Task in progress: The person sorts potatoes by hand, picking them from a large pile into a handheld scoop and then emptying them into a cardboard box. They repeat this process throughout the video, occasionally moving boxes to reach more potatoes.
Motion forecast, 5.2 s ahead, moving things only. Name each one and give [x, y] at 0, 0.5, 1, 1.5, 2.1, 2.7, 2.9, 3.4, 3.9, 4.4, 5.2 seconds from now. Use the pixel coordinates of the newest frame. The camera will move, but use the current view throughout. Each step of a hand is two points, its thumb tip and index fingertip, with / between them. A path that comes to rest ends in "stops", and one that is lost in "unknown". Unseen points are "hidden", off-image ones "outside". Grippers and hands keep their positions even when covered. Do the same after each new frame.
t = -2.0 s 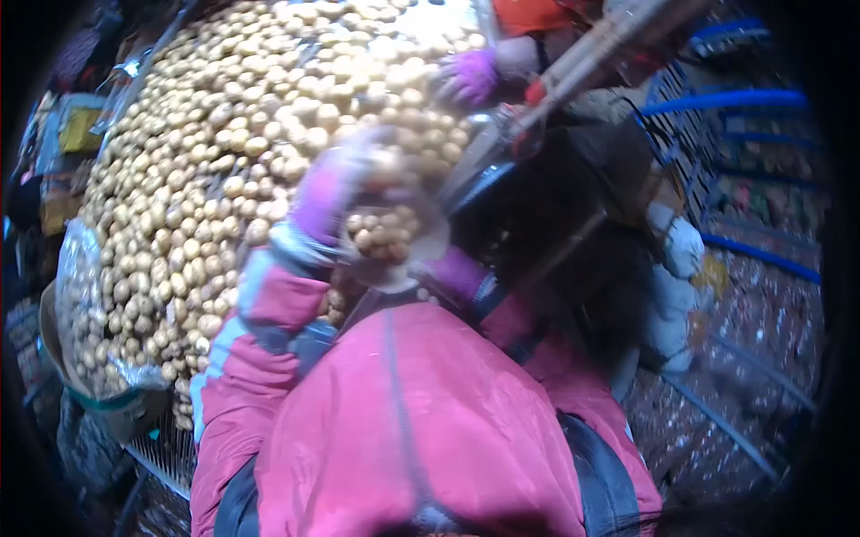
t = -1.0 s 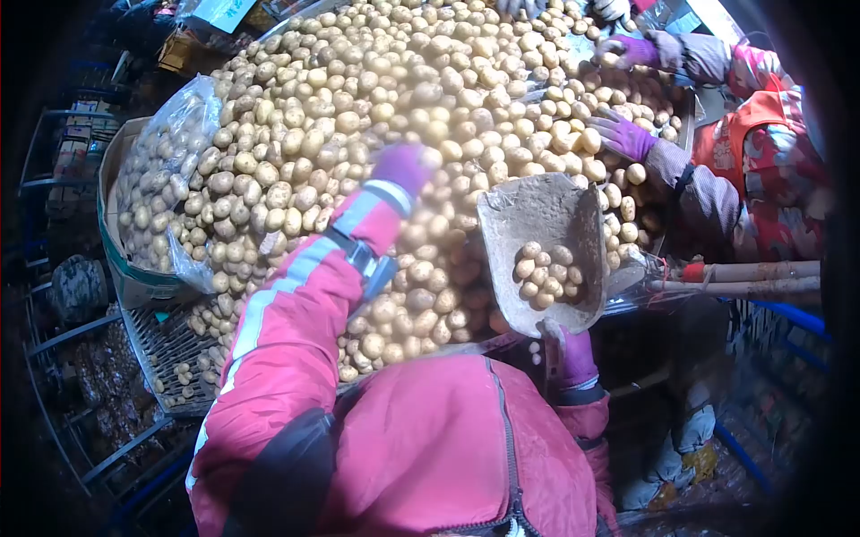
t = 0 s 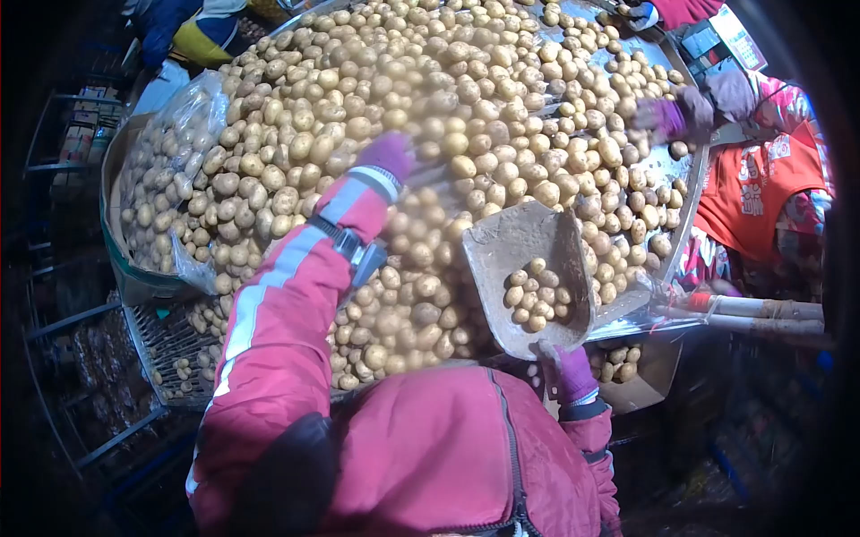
gray scoop: [529, 277] [524, 284] [534, 278] [560, 274] [525, 298] [536, 404] [545, 377] [543, 342] [549, 300] [553, 254] [575, 257]
small potato: hidden hidden hidden hidden [392, 176] [619, 448] [587, 510] hidden hidden hidden hidden
left hand: [417, 153]/[412, 143] [417, 150]/[414, 145] [371, 230]/[374, 192] [415, 215]/[415, 190] [401, 195]/[397, 161] [607, 468]/[631, 435] [586, 486]/[624, 468] [338, 272]/[327, 231] [365, 310]/[340, 274] [409, 226]/[362, 187] [341, 194]/[339, 175]
right hand: [542, 343]/[536, 343] [534, 356]/[531, 350] [545, 345]/[537, 347] [558, 363]/[553, 349] [535, 344]/[529, 332] [550, 408]/[551, 388] [540, 419]/[538, 399] [530, 383]/[521, 369] [540, 331]/[530, 324] [561, 340]/[552, 336] [559, 348]/[557, 336]

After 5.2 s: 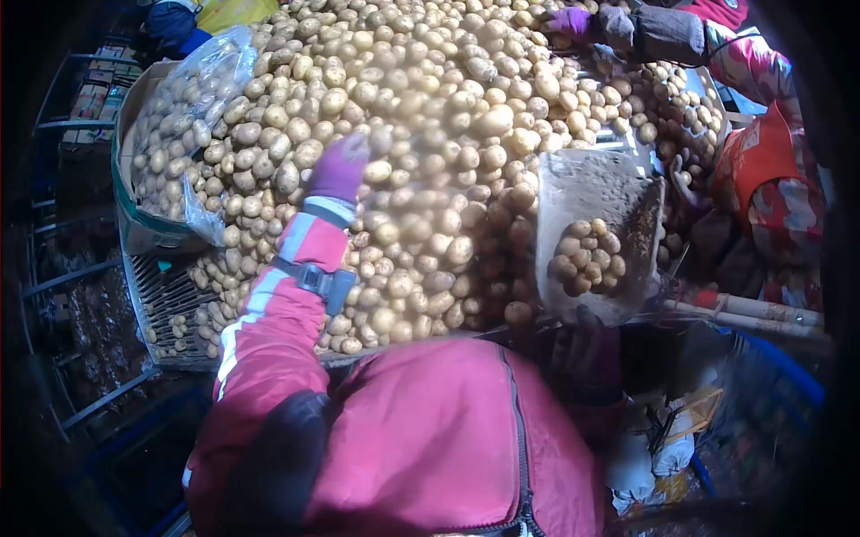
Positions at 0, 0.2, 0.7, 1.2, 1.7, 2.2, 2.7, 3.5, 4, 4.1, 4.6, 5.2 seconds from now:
gray scoop: [598, 232] [570, 238] [562, 245] [555, 236] [552, 233] [569, 229] [539, 257] [529, 267] [532, 260] stops
left hand: [370, 148]/[369, 130] [421, 151]/[412, 124] [420, 199]/[418, 176] [439, 171]/[428, 149] [412, 157]/[401, 134] [499, 181]/[502, 172] [406, 138]/[408, 124] [430, 139]/[431, 129] [420, 148]/[421, 135] [411, 148]/[411, 139] [405, 125]/[403, 114] [448, 152]/[450, 148]
right hand: [576, 321]/[574, 310] [559, 330]/[559, 316] [553, 329]/[550, 324] [531, 260]/[530, 253] [557, 314]/[551, 311] [563, 322]/[563, 302] [547, 338]/[546, 323] [541, 342]/[533, 338] [544, 328]/[536, 330] [546, 329]/[537, 330] [547, 327]/[538, 331] [540, 331]/[536, 331]

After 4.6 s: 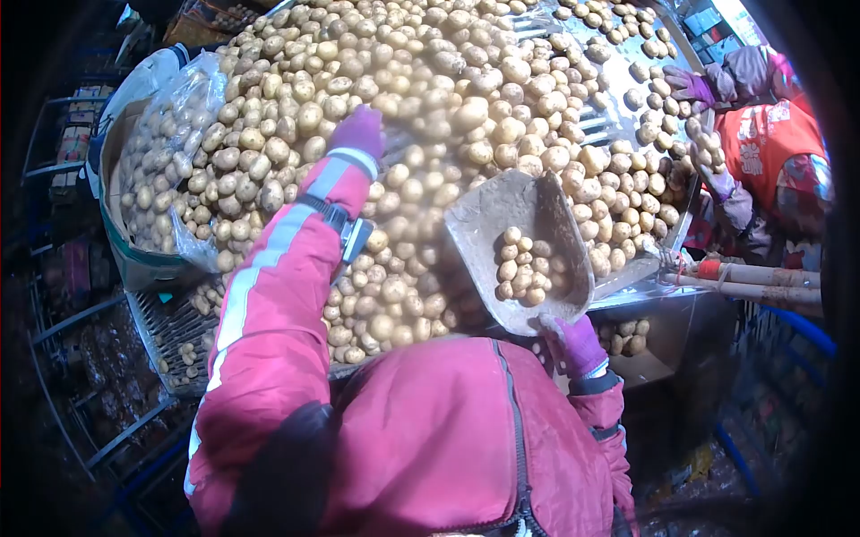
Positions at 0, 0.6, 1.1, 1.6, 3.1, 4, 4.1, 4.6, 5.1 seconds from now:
gray scoop: [520, 250] [519, 252] [522, 253] [548, 259] [546, 263] [540, 256] [543, 259] [555, 259] [547, 258]
left hand: [379, 130]/[377, 119] [422, 152]/[424, 148] [444, 169]/[439, 149] [429, 199]/[430, 193] [467, 204]/[477, 197] [413, 136]/[412, 131] [418, 134]/[411, 129] [465, 140]/[470, 130] [469, 139]/[468, 133]
right hand: [543, 318]/[535, 323] [538, 323]/[535, 323] [542, 326]/[539, 322] [564, 333]/[556, 328] [556, 336]/[550, 337] [557, 324]/[551, 324] [560, 328]/[552, 327] [564, 326]/[554, 331] [568, 326]/[555, 333]

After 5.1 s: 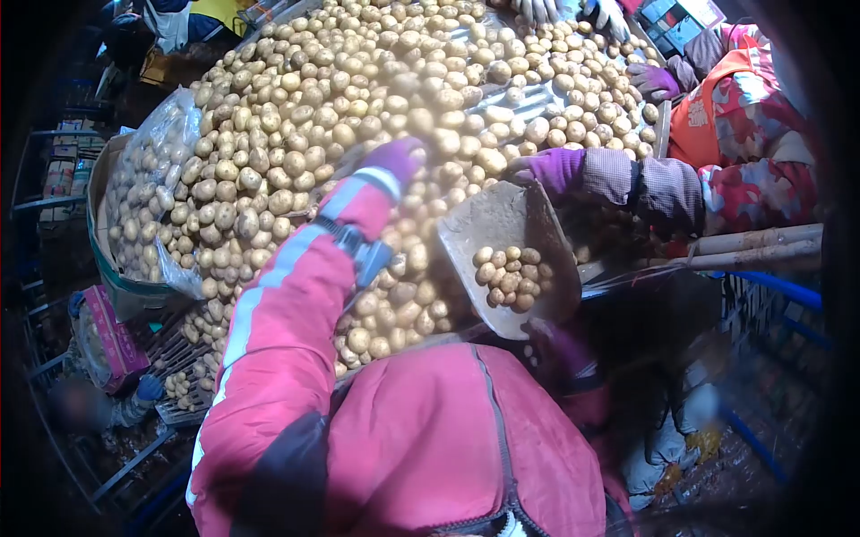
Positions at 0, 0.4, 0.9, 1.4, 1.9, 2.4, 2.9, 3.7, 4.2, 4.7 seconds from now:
gray scoop: [509, 258] [498, 251] [530, 210] [520, 213] [515, 218] [512, 221] [510, 226] [506, 229] [485, 229] [475, 236]
left hand: [422, 153]/[422, 148] [396, 135]/[379, 108] [451, 154]/[445, 127] [392, 104]/[373, 82] [321, 144]/[310, 129] [352, 99]/[357, 93] [356, 98]/[363, 86] [348, 110]/[345, 98] [355, 90]/[350, 88] [281, 176]/[255, 158]
right hand: [538, 320]/[527, 329] [524, 317]/[516, 325] [552, 288]/[541, 292] [543, 285]/[531, 291] [537, 300]/[532, 307] [527, 287]/[521, 292] [525, 297]/[521, 302] [523, 294]/[518, 299] [510, 291]/[505, 299] [499, 298]/[493, 304]

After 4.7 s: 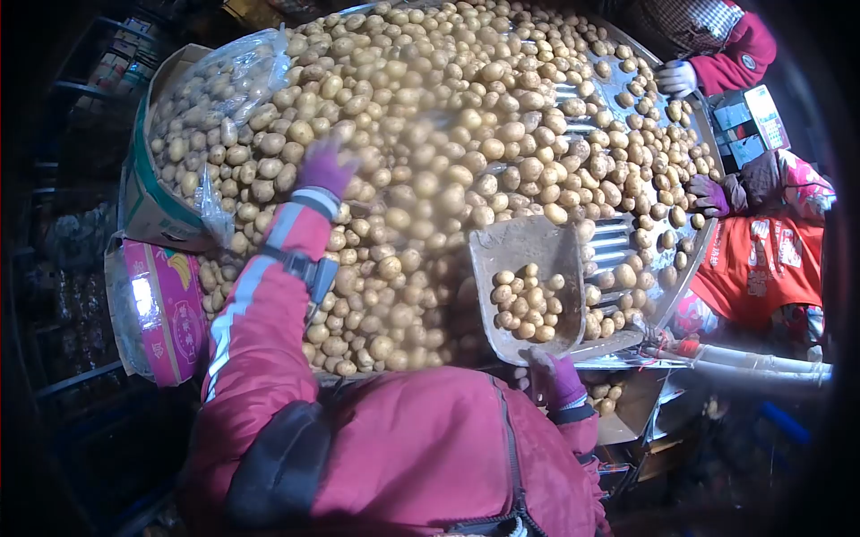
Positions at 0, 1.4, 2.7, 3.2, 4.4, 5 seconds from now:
gray scoop: [528, 287] [590, 280] [564, 279] [552, 277] stops
left hand: [360, 161]/[340, 133] [464, 149]/[462, 135] [405, 173]/[407, 136] [420, 160]/[423, 145] [416, 244]/[416, 227] [426, 197]/[419, 183]
right hand: [533, 350]/[522, 352] [568, 362]/[561, 357] [542, 374]/[548, 354] [544, 357]/[535, 353] [542, 360]/[540, 355] [544, 357]/[542, 349]

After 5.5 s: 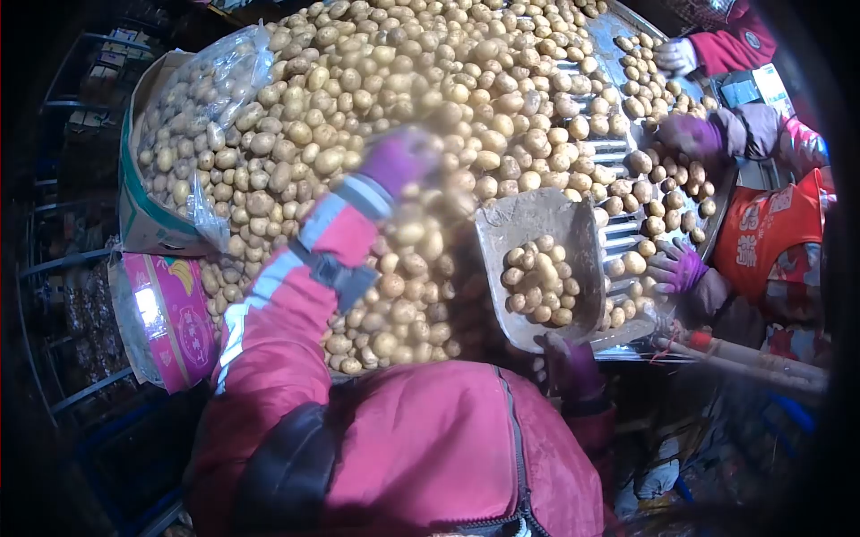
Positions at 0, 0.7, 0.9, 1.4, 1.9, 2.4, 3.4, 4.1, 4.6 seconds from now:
gray scoop: [540, 268] [532, 258] [529, 259] [523, 255] [527, 260] [523, 264] [530, 268] [523, 267] [523, 268]
left hand: [437, 154]/[433, 149] [395, 126]/[398, 113] [396, 129]/[398, 119] [397, 128]/[398, 118] [422, 118]/[421, 111] [433, 146]/[441, 136] [453, 181]/[461, 168] [398, 126]/[396, 116] [407, 129]/[407, 117]
right hand: [549, 347]/[541, 342] [539, 341]/[530, 339] [539, 338]/[530, 335] [538, 332]/[530, 328] [534, 334]/[530, 323] [532, 339]/[528, 332] [535, 348]/[530, 346] [533, 340]/[526, 337] [533, 337]/[525, 341]

